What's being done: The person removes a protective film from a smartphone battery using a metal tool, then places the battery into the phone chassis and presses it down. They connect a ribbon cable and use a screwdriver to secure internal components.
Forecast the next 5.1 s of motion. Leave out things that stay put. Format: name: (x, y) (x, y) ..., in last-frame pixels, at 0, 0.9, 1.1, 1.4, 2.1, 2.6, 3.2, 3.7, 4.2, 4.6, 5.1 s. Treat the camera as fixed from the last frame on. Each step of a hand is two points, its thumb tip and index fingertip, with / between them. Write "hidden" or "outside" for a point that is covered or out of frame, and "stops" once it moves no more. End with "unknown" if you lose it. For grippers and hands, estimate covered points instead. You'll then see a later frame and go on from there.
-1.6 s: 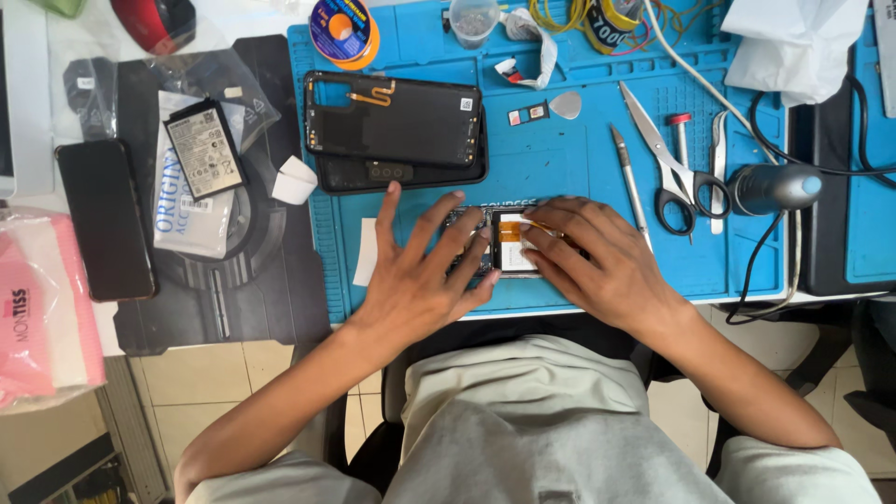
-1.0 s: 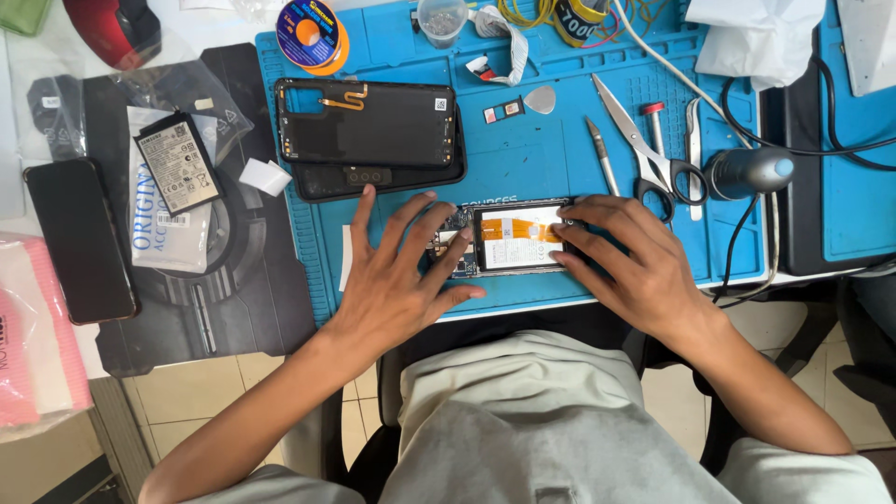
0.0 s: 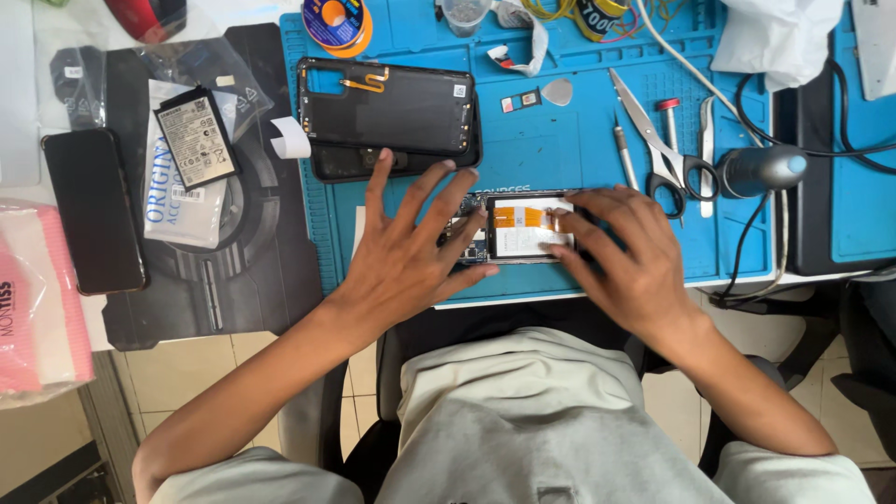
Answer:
left hand: (491, 272)/(469, 215) (475, 244)/(464, 214) (479, 241)/(471, 209) (482, 241)/(478, 206) (480, 243)/(479, 208) (478, 241)/(481, 206) (460, 226)/(478, 207) (454, 230)/(481, 210) (458, 228)/(481, 209) (457, 229)/(480, 209) (474, 257)/(483, 213)
right hand: (552, 248)/(560, 215) (496, 274)/(489, 239) (497, 274)/(489, 238) (496, 274)/(490, 237) (497, 277)/(491, 243) (499, 278)/(493, 248) (503, 270)/(501, 240) (491, 288)/(491, 234) (496, 290)/(493, 251) (500, 288)/(491, 256) (487, 285)/(498, 222)

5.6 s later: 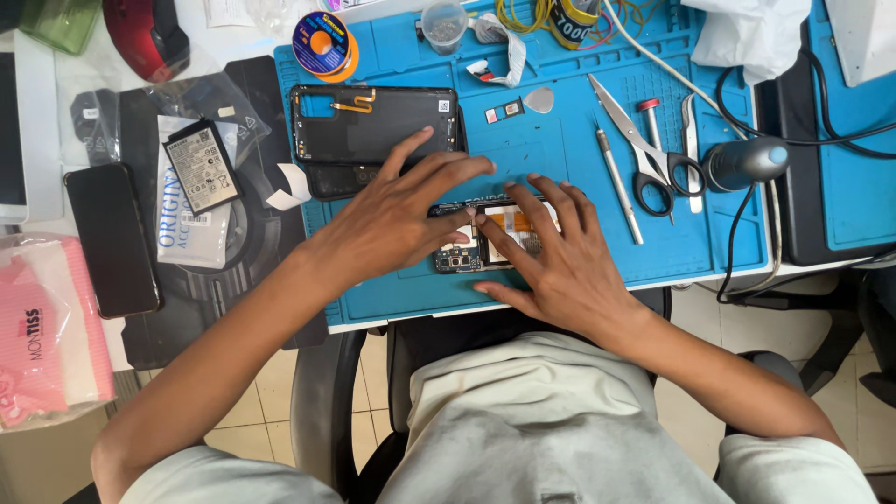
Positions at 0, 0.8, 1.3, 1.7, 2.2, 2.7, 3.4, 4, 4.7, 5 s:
left hand: (462, 245)/(475, 220) (453, 242)/(461, 214) stops

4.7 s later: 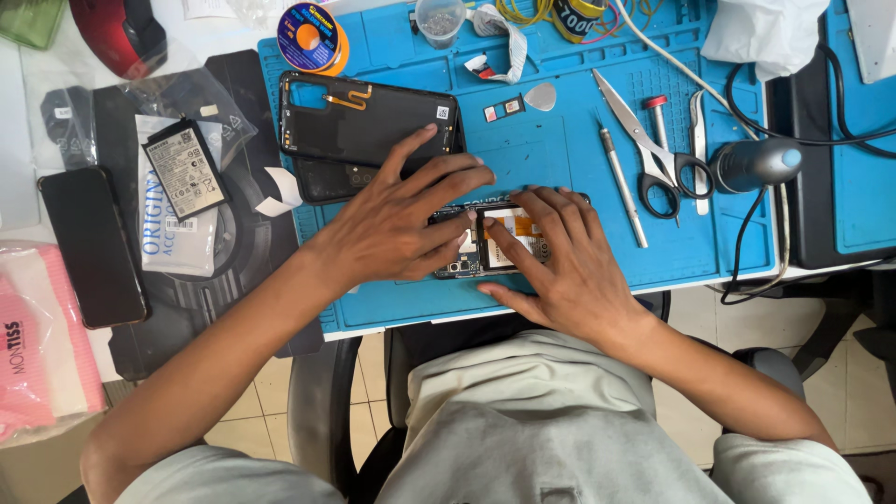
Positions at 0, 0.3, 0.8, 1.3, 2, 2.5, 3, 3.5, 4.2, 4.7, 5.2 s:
black phone back housing with orange flex cable: (368, 120) (368, 120) (368, 120) (368, 120) (368, 120) (368, 120) (364, 134) (375, 124) (369, 93) (363, 51) (335, 80)
black motherboard cover with camera lenses: (369, 174) (369, 174) (369, 174) (369, 174) (369, 174) (369, 174) (369, 174) (369, 174) (369, 174) (377, 139) (87, 167)
white backing paper strip: hidden hidden hidden (357, 236) (357, 236) (357, 236) (362, 242) (366, 248) (341, 208) (299, 197) (308, 235)
left hand: (460, 240)/(460, 223) (457, 249)/(464, 222) (460, 263)/(461, 235) (466, 278)/(461, 235) (472, 284)/(463, 251) (465, 287)/(456, 258) (430, 292)/(414, 242) (384, 274)/(373, 235) (342, 199)/(324, 183) (396, 163)/(332, 108) (161, 191)/(47, 137)
right hand: (481, 291)/(489, 225) (482, 288)/(498, 225) (499, 268)/(517, 218) (535, 280)/(555, 225) (542, 279)/(565, 221) (559, 259)/(576, 196) (434, 150)/(411, 85) (429, 117)/(401, 76) (434, 49)/(430, 46) (430, 6)/(432, 1) (394, 45)/(398, 10)

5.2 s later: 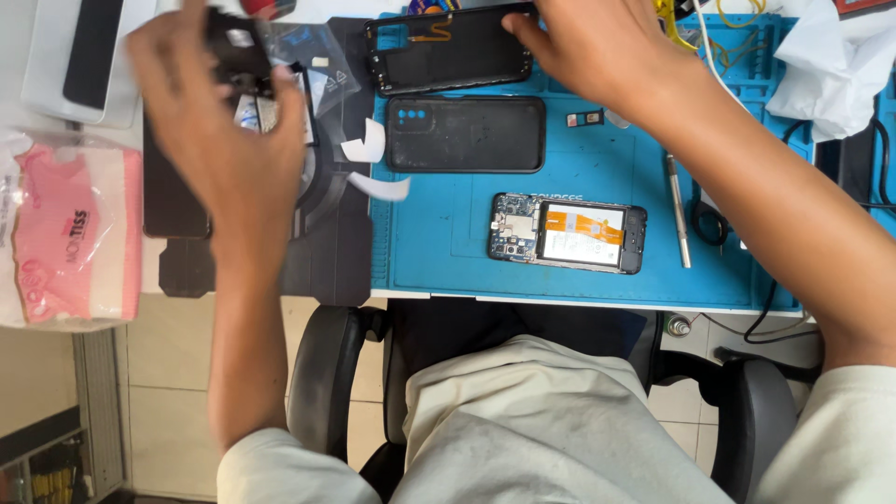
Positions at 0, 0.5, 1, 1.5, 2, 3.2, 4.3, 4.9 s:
black motherboard cover with camera lenses: (241, 53) (488, 206) (519, 231) (521, 224) stops
left hand: (283, 100)/(225, 12) (500, 230)/(518, 170) (535, 243)/(533, 189) (493, 235)/(530, 179) (514, 245)/(528, 190) (517, 265)/(521, 203) (517, 267)/(503, 193) (516, 221)/(500, 195)
right hand: (521, 29)/(534, 1) outside/(555, 496) (596, 368)/(588, 347) (535, 243)/(532, 179) (534, 249)/(540, 199) (538, 256)/(541, 210) (534, 260)/(539, 190) (531, 266)/(536, 199)

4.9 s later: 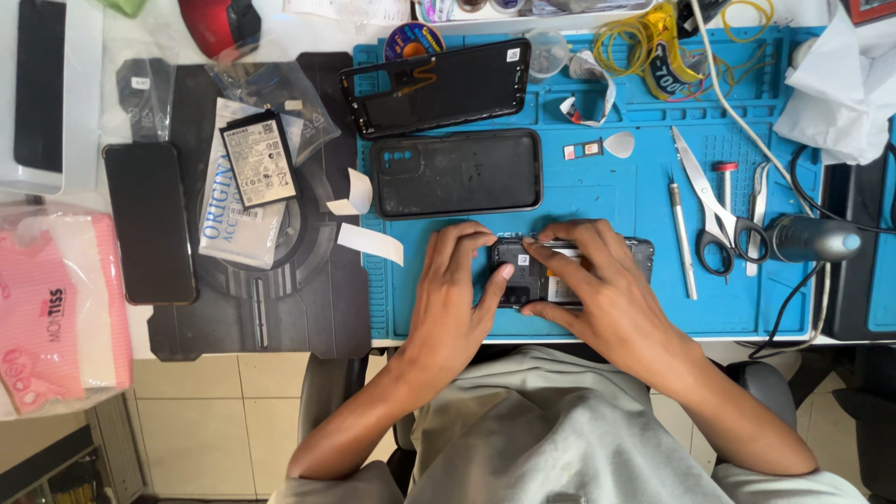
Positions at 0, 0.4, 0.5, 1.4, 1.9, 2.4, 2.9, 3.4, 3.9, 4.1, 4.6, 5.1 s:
left hand: (509, 268)/(490, 239) (499, 268)/(490, 255) (499, 267)/(491, 253) (511, 321)/(503, 247) (513, 317)/(502, 244) (508, 318)/(498, 248) (512, 320)/(508, 247) (513, 321)/(513, 245) (515, 323)/(517, 244) (514, 325)/(516, 245) (510, 319)/(520, 242) (511, 317)/(525, 247)
right hand: (527, 315)/(528, 245) (529, 322)/(532, 258) (527, 319)/(531, 255) (530, 319)/(534, 247) (533, 324)/(532, 248) (530, 321)/(538, 283) (525, 322)/(549, 279) (525, 320)/(552, 272) (525, 316)/(551, 271) (524, 315)/(555, 264) (548, 320)/(581, 233) (547, 318)/(581, 236)

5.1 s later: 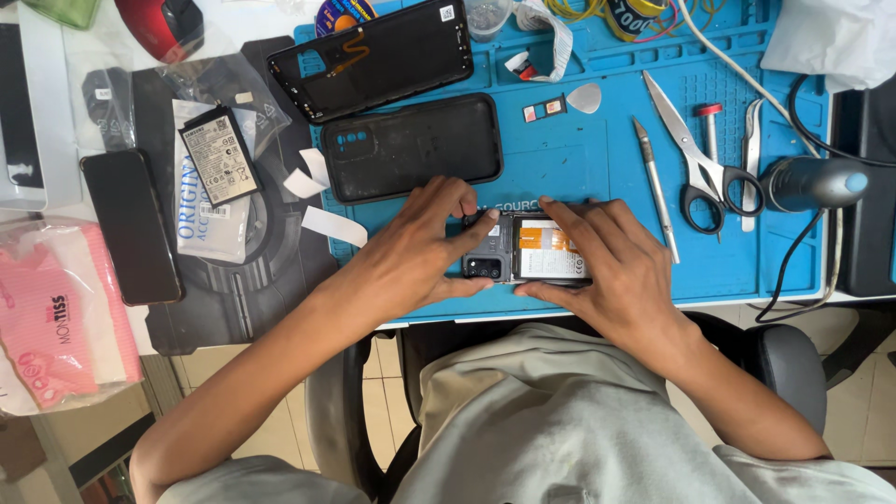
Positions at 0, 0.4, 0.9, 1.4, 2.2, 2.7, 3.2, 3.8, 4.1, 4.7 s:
black motherboard cover with camera lenses: (486, 246) (484, 249) (484, 249) (439, 234) (479, 254) (486, 254) (485, 251) stops
left hand: (484, 292)/(492, 218) (490, 296)/(493, 218) (488, 296)/(496, 220) (449, 279)/(429, 198) (487, 297)/(477, 219) (490, 298)/(483, 221) (484, 298)/(482, 216) (489, 298)/(484, 212) (488, 295)/(487, 213) (489, 297)/(493, 213)
right hand: (523, 290)/(548, 200) (521, 290)/(546, 202) (519, 290)/(544, 205) (505, 305)/(505, 257) (521, 303)/(519, 255) (532, 296)/(541, 233) (558, 287)/(584, 204) (549, 290)/(577, 206) stops

